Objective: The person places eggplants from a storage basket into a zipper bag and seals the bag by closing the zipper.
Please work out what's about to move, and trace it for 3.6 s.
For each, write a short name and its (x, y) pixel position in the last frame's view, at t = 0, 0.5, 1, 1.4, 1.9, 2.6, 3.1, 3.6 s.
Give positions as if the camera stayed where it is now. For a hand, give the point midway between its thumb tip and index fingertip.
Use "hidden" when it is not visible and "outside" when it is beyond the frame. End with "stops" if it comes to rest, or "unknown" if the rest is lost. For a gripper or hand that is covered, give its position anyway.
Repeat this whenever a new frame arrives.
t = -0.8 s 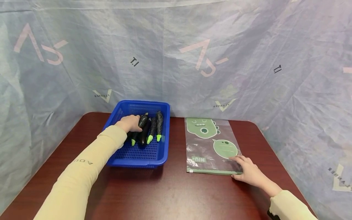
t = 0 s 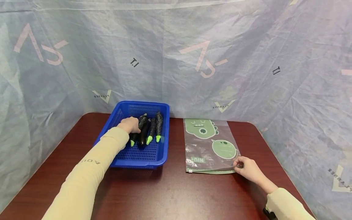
dark bumpy eggplant with bright green stem: (139, 129) (139, 128) (138, 128) (137, 127) (135, 126) (135, 122) (141, 119) (150, 122)
left hand: (137, 131) (138, 130) (139, 130) (138, 129) (139, 124) (140, 119) (146, 116) (153, 120)
right hand: (236, 168) (240, 165) (243, 160) (243, 158) (242, 157) (242, 155) (241, 155) (239, 154)

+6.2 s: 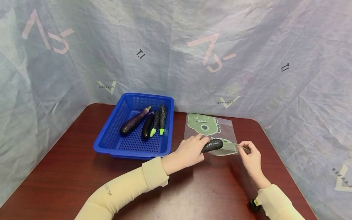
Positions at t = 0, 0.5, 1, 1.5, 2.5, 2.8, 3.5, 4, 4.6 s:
dark bumpy eggplant with bright green stem: (203, 149) (203, 151) (204, 152) (203, 155) (201, 157) (201, 158) (202, 159) (203, 158) (205, 156)
left hand: (206, 149) (205, 152) (207, 155) (207, 155) (205, 164) (203, 164) (200, 167) (201, 166) (205, 162)

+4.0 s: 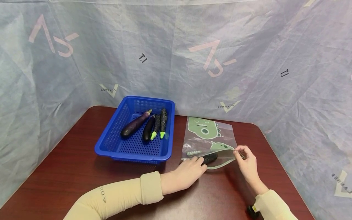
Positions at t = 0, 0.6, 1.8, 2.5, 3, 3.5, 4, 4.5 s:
dark bumpy eggplant with bright green stem: (203, 161) (206, 160) (213, 154) (216, 152) stops
left hand: (201, 169) (205, 166) (215, 164) (219, 163) (219, 161) (216, 165) (217, 167) (211, 157)

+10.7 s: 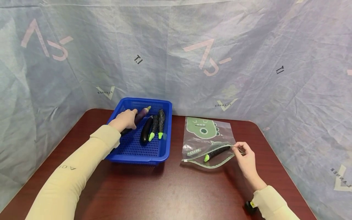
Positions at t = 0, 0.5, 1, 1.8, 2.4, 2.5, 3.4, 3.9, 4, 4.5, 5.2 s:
long smooth purple eggplant: (135, 120) (135, 120) (137, 121) (143, 121) (147, 123) (149, 123) (162, 129) (172, 134) (174, 135) (182, 139) (192, 147)
left hand: (136, 120) (137, 119) (139, 120) (144, 122) (148, 124) (149, 125) (161, 131) (171, 136) (173, 137) (181, 141) (188, 151)

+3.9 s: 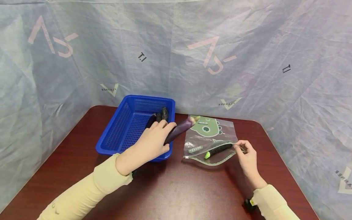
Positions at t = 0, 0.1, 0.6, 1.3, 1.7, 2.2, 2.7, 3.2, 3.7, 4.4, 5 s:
long smooth purple eggplant: (174, 133) (176, 134) (185, 138) (194, 146) (199, 149) (202, 154) (204, 157) (207, 158) stops
left hand: (173, 135) (175, 136) (183, 140) (190, 150) (195, 154) (200, 155) (203, 158) (207, 158) (211, 159) stops

